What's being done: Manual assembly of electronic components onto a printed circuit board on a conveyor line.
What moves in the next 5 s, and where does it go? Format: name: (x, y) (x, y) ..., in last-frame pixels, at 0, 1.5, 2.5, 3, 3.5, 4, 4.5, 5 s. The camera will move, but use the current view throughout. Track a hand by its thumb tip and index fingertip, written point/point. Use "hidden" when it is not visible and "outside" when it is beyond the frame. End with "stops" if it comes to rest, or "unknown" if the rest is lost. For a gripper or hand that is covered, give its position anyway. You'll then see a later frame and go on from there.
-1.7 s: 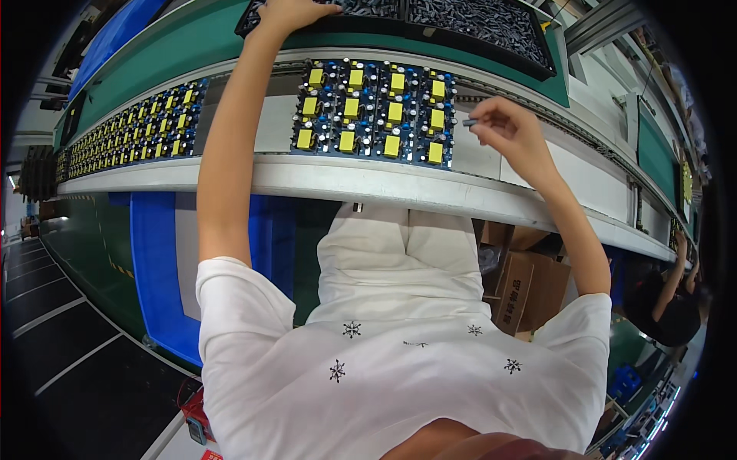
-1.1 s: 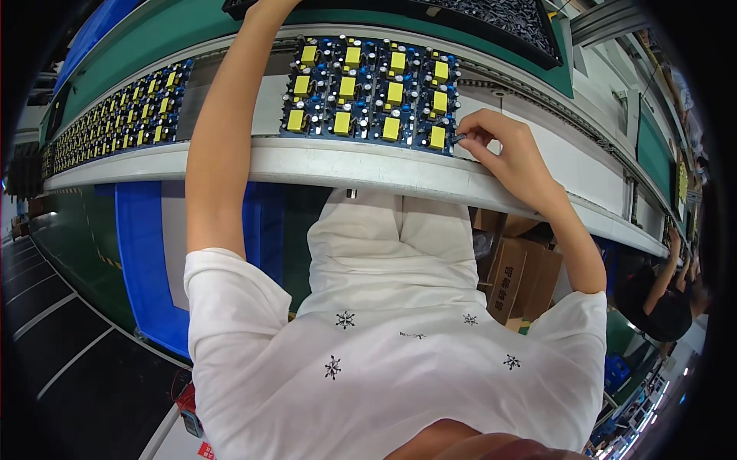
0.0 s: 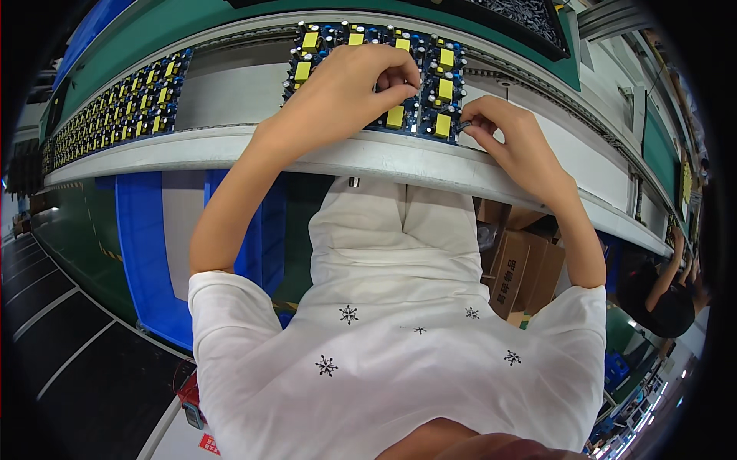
circuit board panel with yellow transformers: (375, 83) (375, 83) (375, 83) (375, 83) (328, 79) (279, 79) (277, 70) (277, 68)
left hand: (409, 92)/(410, 83) (410, 108)/(414, 108) (412, 107)/(420, 110) (414, 119)/(422, 107) (509, 415)/(530, 428) outside (487, 429)/(479, 429) (494, 71)/(510, 68)
right hand: (471, 133)/(468, 118) (485, 83)/(477, 76) unknown

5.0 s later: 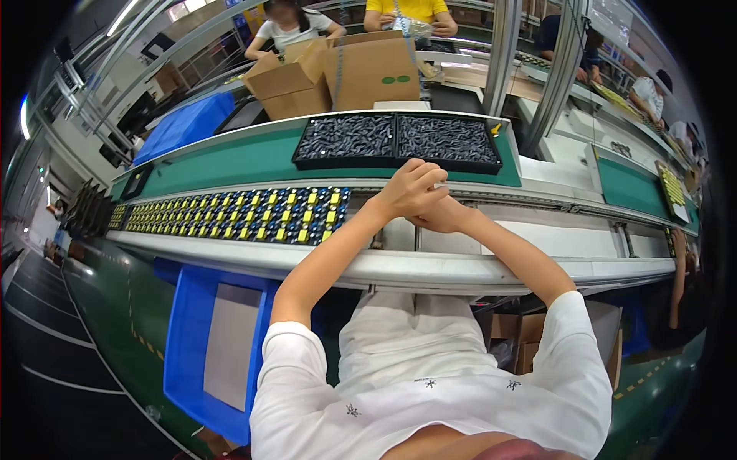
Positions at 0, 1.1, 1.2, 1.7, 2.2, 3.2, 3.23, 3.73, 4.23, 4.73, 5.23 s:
left hand: (436, 199)/(442, 192) (444, 229)/(461, 224) (444, 229)/(460, 225) (442, 229)/(458, 225) (436, 220)/(450, 217) (436, 195)/(450, 186) (435, 194)/(449, 185) (435, 190)/(444, 181) (440, 203)/(439, 194) (439, 213)/(438, 208) (438, 225)/(442, 217)
right hand: (408, 217)/(406, 210) (416, 252)/(408, 245) (419, 253)/(409, 248) (413, 252)/(404, 247) (407, 233)/(403, 223) (430, 198)/(427, 183) (430, 197)/(427, 183) (434, 192)/(432, 179) (434, 203)/(432, 195) (432, 214)/(432, 205) (434, 225)/(432, 214)

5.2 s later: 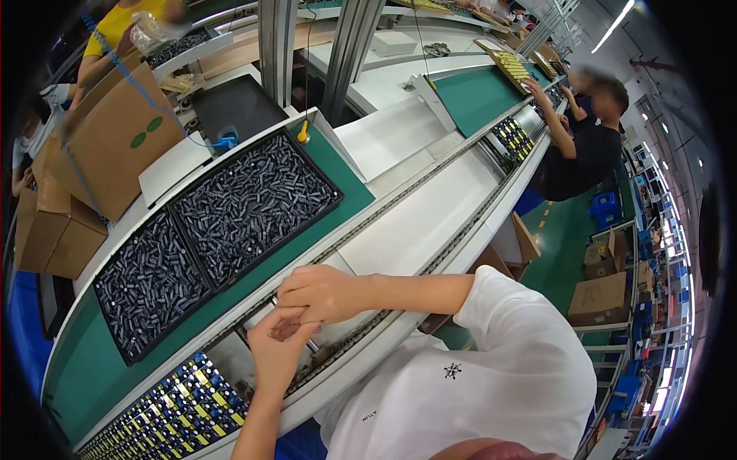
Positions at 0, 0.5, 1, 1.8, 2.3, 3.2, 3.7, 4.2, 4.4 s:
circuit board panel with yellow transformers: (514, 138) (514, 138) (513, 138) (513, 139) (500, 153) (455, 218) (409, 268) (319, 343) (297, 358)
left hand: (311, 323)/(307, 309) (316, 319)/(316, 305) (312, 318)/(315, 311) (310, 318)/(313, 312) (312, 317)/(314, 312) (318, 300)/(317, 293) (328, 309)/(326, 300) (225, 301)/(226, 299) (150, 314)/(145, 308)
right hand: (307, 325)/(297, 318) (516, 139)/(525, 132) (509, 151)/(520, 153) (515, 143)/(523, 151) (500, 163)/(510, 165) (451, 233)/(462, 213) (414, 287)/(419, 261) (354, 357)/(341, 340) (339, 375)/(321, 363)

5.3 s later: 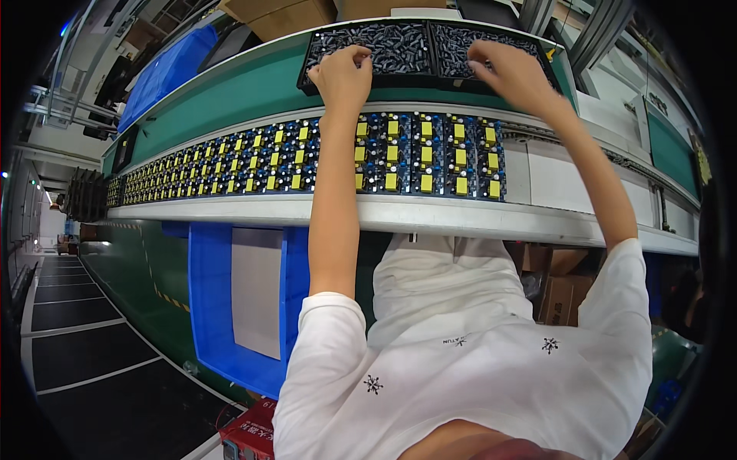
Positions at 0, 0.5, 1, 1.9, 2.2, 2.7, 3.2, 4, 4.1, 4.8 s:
small black capacitor: hidden (467, 54) (430, 106) (419, 116) (416, 114) (415, 115) (413, 118) hidden hidden hidden
left hand: (364, 58)/(367, 54) (369, 59)/(368, 56) (382, 46)/(383, 39) (350, 56)/(346, 47) (353, 62)/(355, 53) (356, 61)/(359, 52) (362, 68)/(364, 58) (408, 114)/(411, 113) (412, 127)/(416, 124) (412, 127)/(415, 129)
right hand: (472, 73)/(478, 64) (466, 63)/(470, 60) (436, 104)/(431, 105) (425, 115)/(419, 108) (422, 116)/(418, 106) (420, 116)/(416, 106) (418, 121)/(414, 108) (490, 60)/(487, 46) (486, 65)/(482, 54) (486, 58)/(489, 56)

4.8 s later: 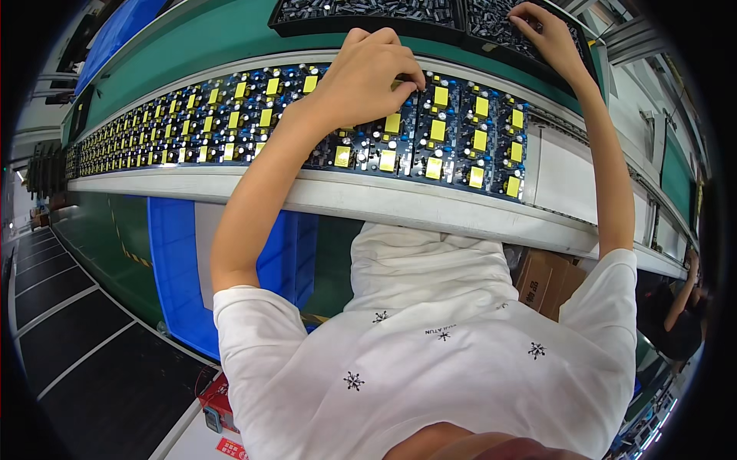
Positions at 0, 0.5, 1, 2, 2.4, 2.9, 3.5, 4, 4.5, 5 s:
small black capacitor: (511, 18) (516, 16) (453, 86) (411, 102) (409, 109) hidden hidden hidden hidden hidden
small black capacitor: hidden hidden hidden (362, 46) (375, 95) (419, 120) (419, 115) (419, 119) hidden hidden
small black capacitor: hidden hidden hidden hidden hidden hidden (517, 19) (525, 24) (519, 38) (461, 104)
left hand: (411, 84)/(414, 86) (413, 88)/(416, 87) (365, 2)/outside (370, 55)/(369, 48) (377, 101)/(375, 85) (410, 119)/(412, 116) (411, 116)/(412, 113) (411, 117)/(411, 113) (412, 89)/(408, 85) (363, 7)/(358, 2)
right hand: (515, 19)/(518, 17) (525, 19)/(530, 21) (461, 86)/(453, 79) (419, 103)/(418, 92) (416, 111)/(412, 95) (513, 25)/(510, 16) (522, 22)/(524, 24) (525, 28)/(527, 24) (525, 42)/(518, 33) (464, 110)/(461, 99)

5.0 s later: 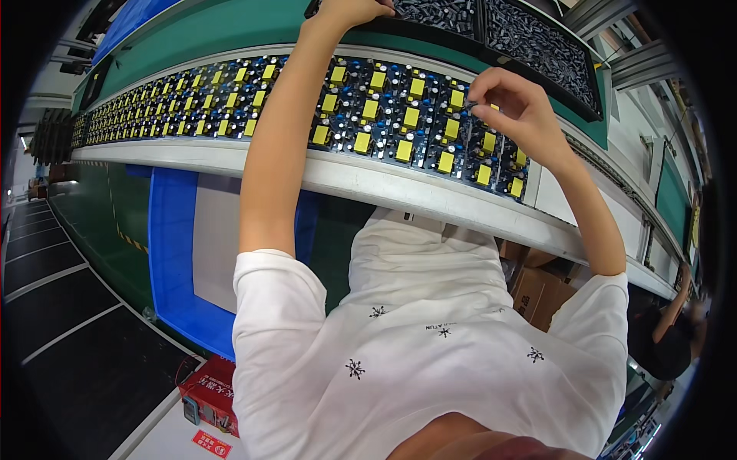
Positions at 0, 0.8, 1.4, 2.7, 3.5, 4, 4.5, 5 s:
small black capacitor: (472, 106) (424, 130) (418, 139) hidden hidden hidden hidden hidden
small black capacitor: hidden (404, 77) (397, 104) (424, 156) hidden hidden hidden hidden
small black capacitor: hidden hidden hidden hidden (492, 89) (469, 90) (466, 94) hidden
small black capacitor: hidden hidden hidden hidden hidden (456, 13) (436, 75) (470, 103)
left hand: (389, 12)/(385, 8) (398, 80)/(398, 73) (389, 111)/(393, 101) (416, 154)/(419, 151) (441, 9)/(440, 1) (457, 14)/(458, 16) (436, 74)/(438, 69) (463, 98)/(466, 100)
right hand: (475, 112)/(473, 102) (433, 136)/(433, 121) (433, 138)/(431, 120) (542, 41)/(535, 41) (496, 93)/(497, 92) (473, 92)/(477, 86) (471, 93)/(476, 86) (538, 43)/(539, 43)

